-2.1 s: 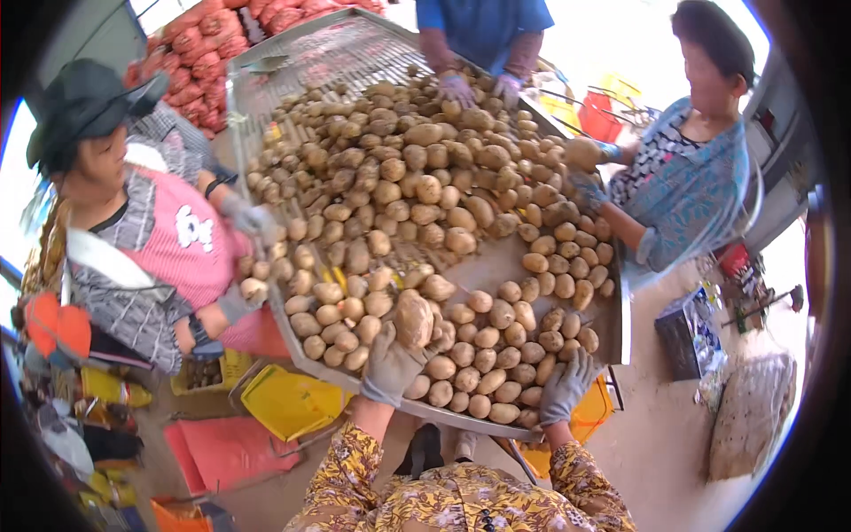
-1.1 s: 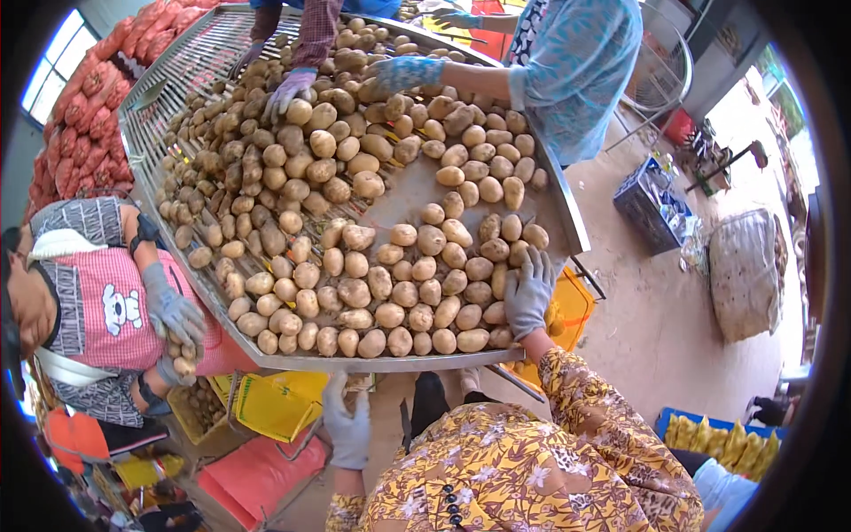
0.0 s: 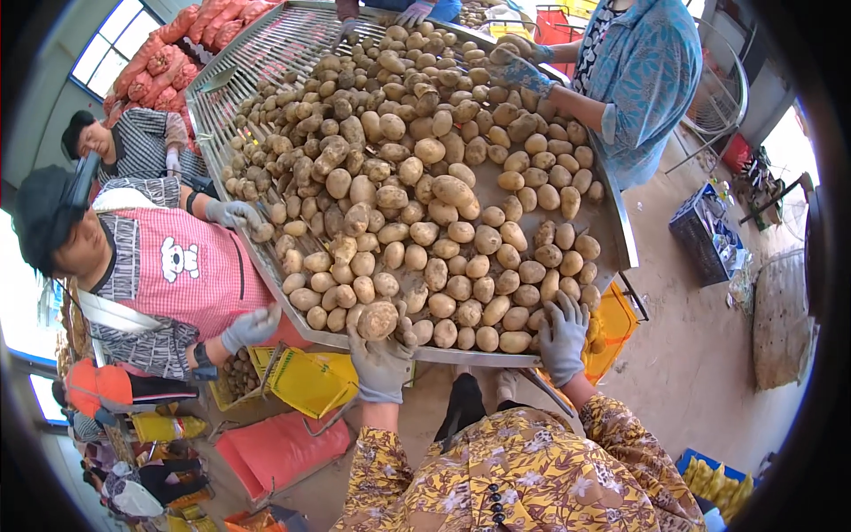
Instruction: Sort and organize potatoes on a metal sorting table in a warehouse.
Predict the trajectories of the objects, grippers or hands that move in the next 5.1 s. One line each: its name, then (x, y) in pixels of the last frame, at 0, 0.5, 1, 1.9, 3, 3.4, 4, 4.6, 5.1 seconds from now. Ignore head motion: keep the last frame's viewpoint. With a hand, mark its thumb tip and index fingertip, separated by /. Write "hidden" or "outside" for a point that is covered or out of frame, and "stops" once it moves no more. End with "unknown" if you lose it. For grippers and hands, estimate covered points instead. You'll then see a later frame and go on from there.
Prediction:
round blemished potato: (378, 321) (293, 400) hidden hidden hidden hidden hidden hidden hidden
large oblong potato: (452, 190) (452, 190) (458, 197) (402, 313) (332, 353) (304, 367) hidden hidden hidden
small pale potato: hidden hidden hidden hidden (383, 271) (329, 349) hidden hidden hidden
pair of tan potatoes: hidden hidden hidden (447, 211) (441, 292) (393, 342) hidden hidden hidden
left hand: (349, 322)/(384, 302) (284, 392)/(284, 384) (451, 221)/(449, 180) (379, 306)/(394, 299) (394, 280)/(375, 257) (287, 365)/(312, 346) (283, 398)/(282, 395) (389, 229)/(381, 209) (431, 171)/(420, 140)
right hand: (544, 321)/(550, 303) (545, 322)/(551, 303) (542, 324)/(547, 305) (446, 220)/(452, 198) (451, 268)/(433, 269) (388, 318)/(376, 333) (319, 360)/(321, 336) (488, 214)/(467, 225) (447, 218)/(461, 211)

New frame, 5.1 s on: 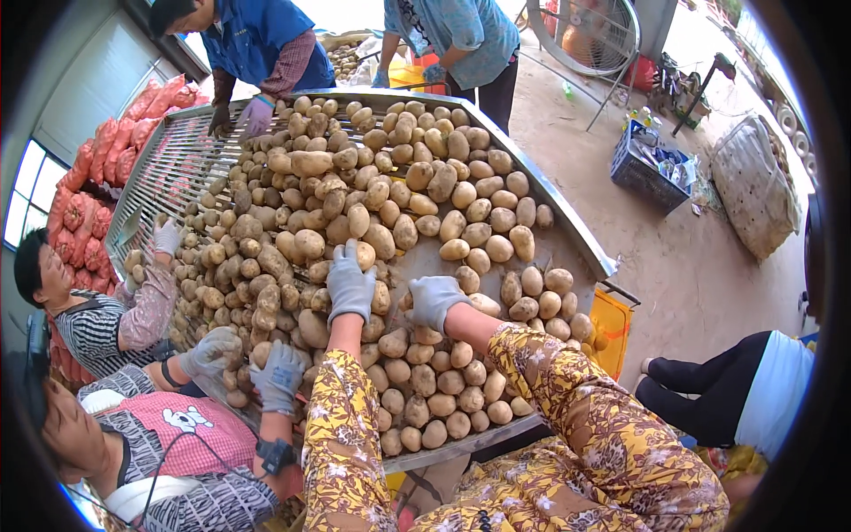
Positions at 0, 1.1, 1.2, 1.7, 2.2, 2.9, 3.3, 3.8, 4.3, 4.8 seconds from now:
pair of round pale potatoes: (360, 255) (401, 348) (382, 376) (367, 501) hidden hidden hidden hidden hidden hidden
oval tan potato: hidden (413, 307) (417, 324) (457, 326) hidden hidden hidden hidden hidden hidden
smooth oval potato: hidden hidden hidden hidden hidden (416, 347) (458, 448) (369, 527) hidden hidden
pair of knobbly and oval potatoes: hidden hidden hidden hidden (433, 374) (484, 333) (462, 413) (345, 519) hidden hidden
left hand: (372, 268)/(346, 241) (407, 367)/(397, 333) (361, 404)/(379, 358) (350, 525)/(357, 486) (359, 461)/(350, 454) (422, 338)/(418, 324) (467, 430)/(454, 401) (355, 523)/(356, 510) (390, 440)/(365, 433) (405, 399)/(377, 386)
right hand: (409, 312)/(419, 297) (417, 322)/(416, 297) (414, 330)/(411, 311) (455, 300)/(439, 305) (447, 381)/(424, 359) (488, 320)/(465, 324) (473, 416)/(464, 405) (351, 515)/(348, 501) (401, 398)/(379, 380) (411, 390)/(389, 381)

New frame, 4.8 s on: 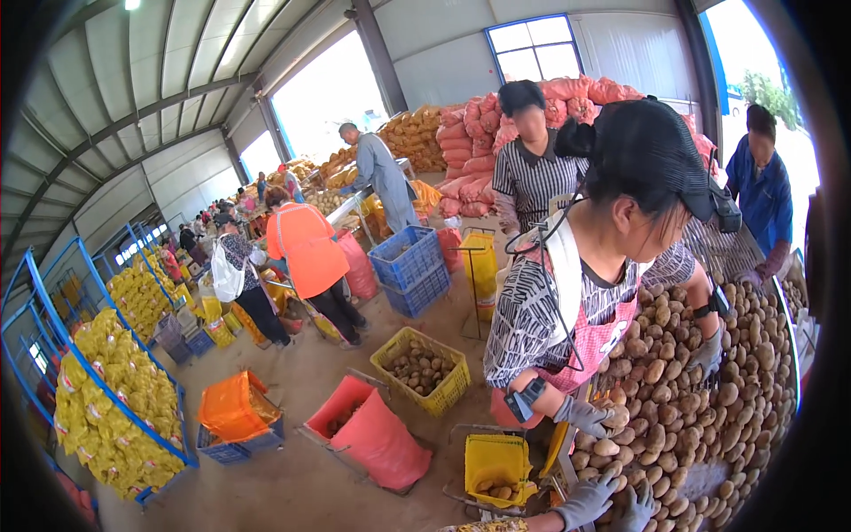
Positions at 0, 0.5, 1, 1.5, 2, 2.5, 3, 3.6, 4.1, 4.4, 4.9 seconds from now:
pair of round pale potatoes: hidden hidden hidden hidden hidden hidden hidden (712, 507) outside (711, 498) (700, 523)
left hand: (610, 500)/(621, 476) outside/(644, 531) outside/(637, 515) outside/(634, 529) outside outside unknown
right hand: (624, 504)/(636, 484) outside unknown

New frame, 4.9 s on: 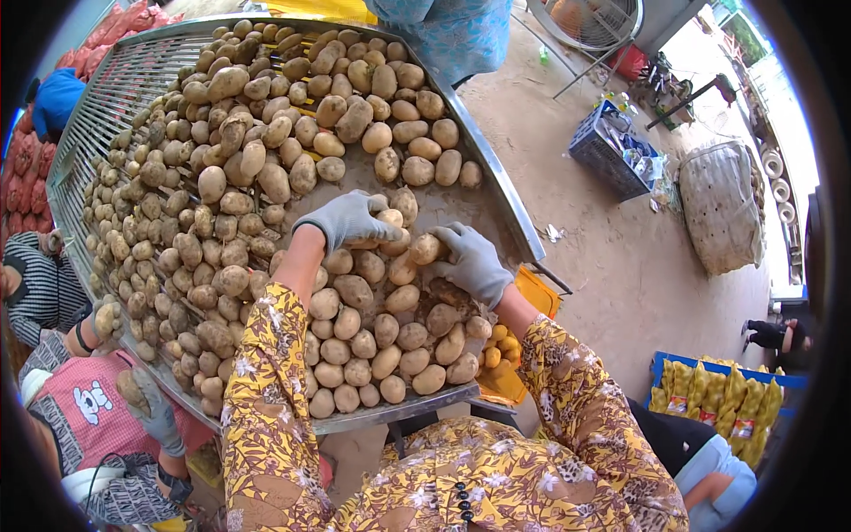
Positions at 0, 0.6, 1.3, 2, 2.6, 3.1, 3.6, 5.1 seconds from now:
pair of round pale potatoes: (391, 229) (398, 409) (252, 469) hidden hidden hidden hidden hidden
pair of lumpy potatoes: (425, 249) (463, 383) (258, 476) hidden hidden hidden hidden hidden
pale scuffed potato: hidden hidden hidden hidden hidden (489, 308) (524, 346) hidden
left hand: (396, 241)/(381, 219) (362, 418)/(404, 379) (251, 482)/(240, 474) (413, 375)/(398, 340) (451, 369)/(448, 337) (452, 373)/(445, 345) (450, 368)/(443, 337) (361, 296)/(339, 263)
right hand: (434, 267)/(428, 231) (463, 369)/(430, 343) (289, 479)/(272, 450) (449, 375)/(451, 346) (493, 315)/(502, 311) (485, 303)/(494, 296) (543, 331)/(519, 324) (469, 333)/(470, 307)

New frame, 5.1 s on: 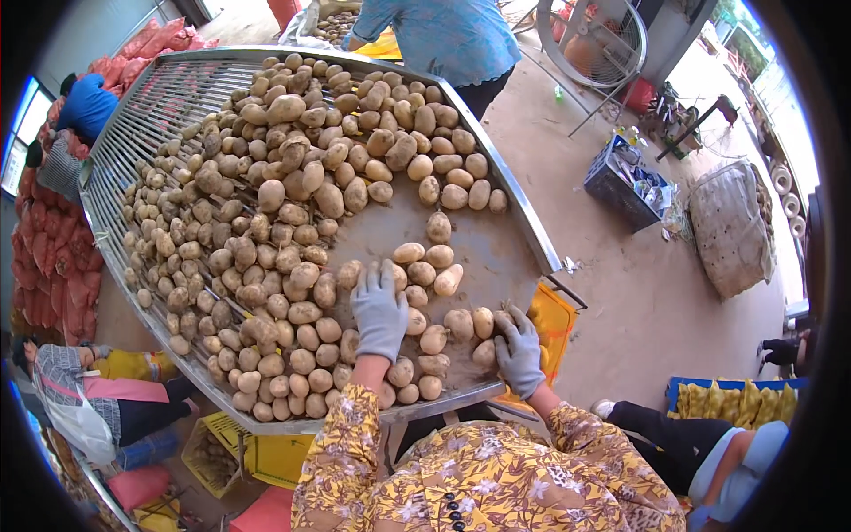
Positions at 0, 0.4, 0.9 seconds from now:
irregular tan potato: (394, 277) (368, 354) (298, 354)
left hand: (408, 302)/(392, 271) (355, 348)/(372, 336) (310, 339)/(309, 334)
right hand: (501, 340)/(502, 317) (426, 319)/(423, 290) (447, 259)/(435, 260)

